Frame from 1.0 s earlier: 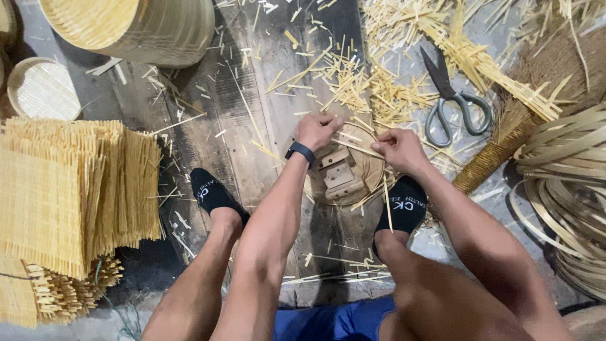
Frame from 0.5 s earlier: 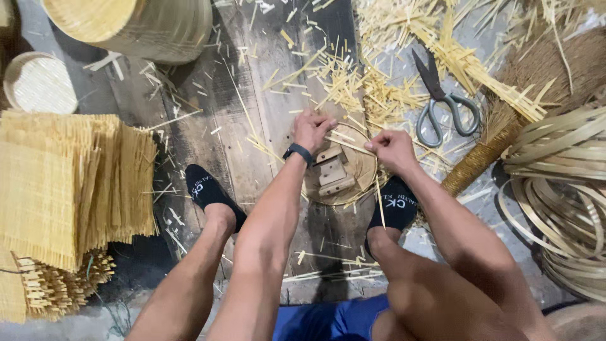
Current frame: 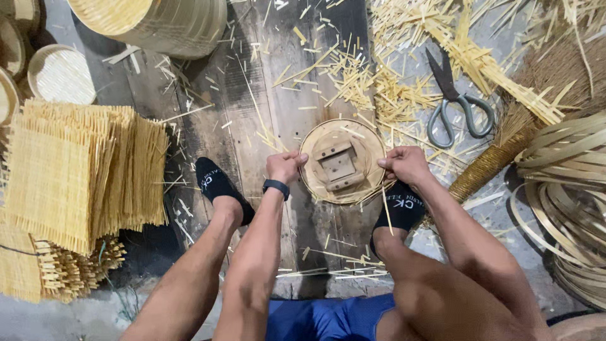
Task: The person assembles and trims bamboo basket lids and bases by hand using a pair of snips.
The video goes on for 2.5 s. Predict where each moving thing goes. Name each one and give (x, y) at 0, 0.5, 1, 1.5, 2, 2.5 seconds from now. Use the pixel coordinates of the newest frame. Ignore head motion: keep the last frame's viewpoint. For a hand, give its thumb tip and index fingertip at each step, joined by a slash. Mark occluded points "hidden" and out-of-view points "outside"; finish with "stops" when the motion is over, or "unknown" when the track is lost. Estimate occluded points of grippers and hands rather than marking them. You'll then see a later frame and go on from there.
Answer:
round bamboo basket lid with wooden mould: (342, 161) (347, 140) (347, 141) (346, 145) (349, 153) (357, 158)
large grey-handled snips: (453, 99) (453, 99) (455, 102) (423, 126) (432, 109) (443, 113)
left hand: (304, 157)/(299, 155) (326, 172)/(330, 169) (357, 137)/(322, 89) (357, 142)/(337, 120) (359, 152)/(355, 130) (353, 118)/(349, 118)
right hand: (378, 162)/(383, 163) (379, 160)/(378, 166) (447, 129)/(479, 109) (423, 140)/(448, 136) (426, 131)/(441, 126) (405, 134)/(416, 121)

